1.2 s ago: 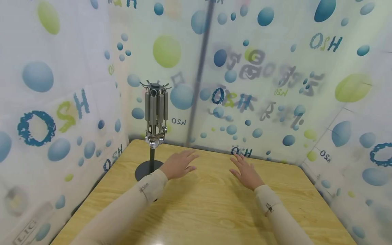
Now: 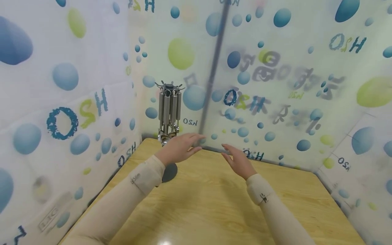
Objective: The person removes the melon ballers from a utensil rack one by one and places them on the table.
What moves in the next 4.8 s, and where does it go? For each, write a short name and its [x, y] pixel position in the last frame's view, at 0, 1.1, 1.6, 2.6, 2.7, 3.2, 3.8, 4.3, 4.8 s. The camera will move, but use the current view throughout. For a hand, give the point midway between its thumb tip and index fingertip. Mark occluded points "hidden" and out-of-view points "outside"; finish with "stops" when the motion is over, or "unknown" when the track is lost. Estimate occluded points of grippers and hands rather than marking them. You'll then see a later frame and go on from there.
left hand: [200, 144] [182, 121] [156, 89] [155, 80] [158, 82] [159, 85] stops
right hand: [218, 150] [195, 132] [188, 130] [182, 129] [182, 129] [180, 121] [174, 107] [170, 102] [173, 100]

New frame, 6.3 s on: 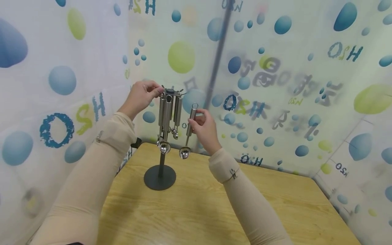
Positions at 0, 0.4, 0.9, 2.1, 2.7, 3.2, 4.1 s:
large steel scoop: [189, 131] [189, 135] [190, 139] [185, 154] [185, 161] [184, 166] [183, 175]
right hand: [188, 115] [187, 119] [188, 124] [185, 139] [184, 146] [184, 150] [183, 158]

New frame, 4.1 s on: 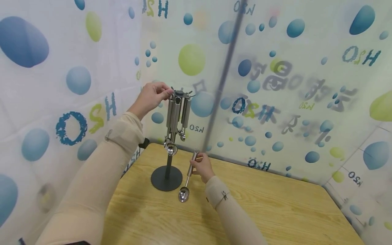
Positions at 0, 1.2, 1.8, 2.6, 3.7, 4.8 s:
large steel scoop: [189, 176] [188, 183] [188, 185] stops
right hand: [190, 159] [189, 170] [188, 173] [191, 150] [182, 114] [171, 112]

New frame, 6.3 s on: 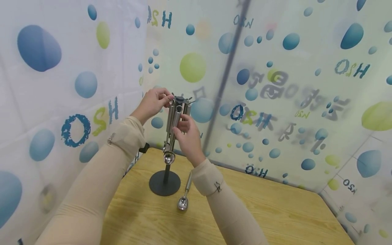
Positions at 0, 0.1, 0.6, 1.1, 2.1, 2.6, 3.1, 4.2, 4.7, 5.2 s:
large steel scoop: [173, 134] [174, 135] [179, 138] [186, 148] [198, 163] [202, 171] [202, 181] [199, 192] [200, 194] [197, 203]
right hand: [173, 120] [173, 121] [178, 125] [185, 133] [196, 148] [199, 156] [201, 165] [198, 179] [199, 181] [198, 171]

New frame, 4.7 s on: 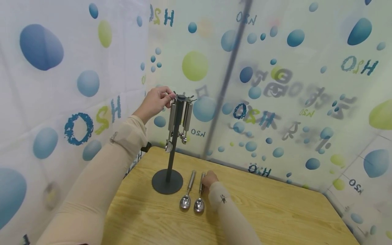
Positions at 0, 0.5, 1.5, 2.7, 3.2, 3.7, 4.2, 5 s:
large steel scoop: [201, 193] [198, 200] stops
large steel scoop: [171, 127] [171, 127] [171, 127] [165, 127] [167, 129] [184, 134] [197, 147] [217, 159]
right hand: [201, 180] [200, 170] [174, 125] [160, 119] [164, 121] [180, 129] [194, 140] [214, 149]

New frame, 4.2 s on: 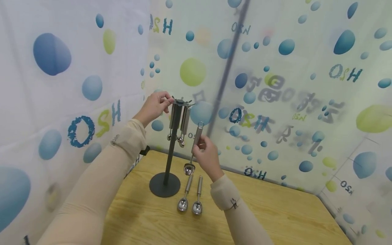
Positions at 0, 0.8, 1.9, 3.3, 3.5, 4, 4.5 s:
large steel scoop: [195, 149] [214, 161] [215, 185] [210, 197] stops
right hand: [192, 142] [212, 152] [213, 174] [209, 188] [208, 191] [210, 192] unknown

